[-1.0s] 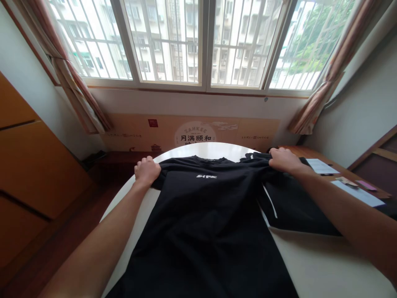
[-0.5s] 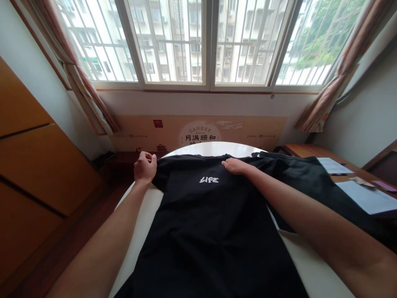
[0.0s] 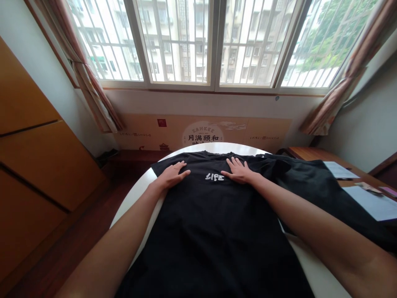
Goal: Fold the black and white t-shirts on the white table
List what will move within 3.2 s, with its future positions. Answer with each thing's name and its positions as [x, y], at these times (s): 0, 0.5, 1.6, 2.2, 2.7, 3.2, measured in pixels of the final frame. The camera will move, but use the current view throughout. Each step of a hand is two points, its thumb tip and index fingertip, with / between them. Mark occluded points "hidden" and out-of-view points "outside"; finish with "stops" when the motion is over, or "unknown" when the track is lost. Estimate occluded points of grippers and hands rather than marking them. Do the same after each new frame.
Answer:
left hand: [189, 172]/[187, 164] [169, 167]/[170, 161] [198, 176]/[195, 165] stops
right hand: [221, 171]/[227, 159] [226, 165]/[230, 159] [218, 159]/[226, 154] [212, 159]/[216, 153] [204, 158]/[210, 152] [268, 176]/[260, 171]

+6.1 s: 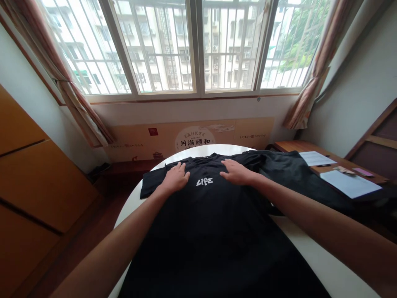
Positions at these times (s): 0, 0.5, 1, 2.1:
black t-shirt with white logo: [207, 223] [204, 210] [205, 210] [208, 213]
left hand: [188, 173]/[183, 164] [184, 158]/[182, 154] [170, 163]/[166, 157] [216, 176]/[216, 175]
right hand: [220, 173]/[221, 163] [216, 159]/[223, 154] [217, 158]/[223, 153] [249, 150]/[248, 149]

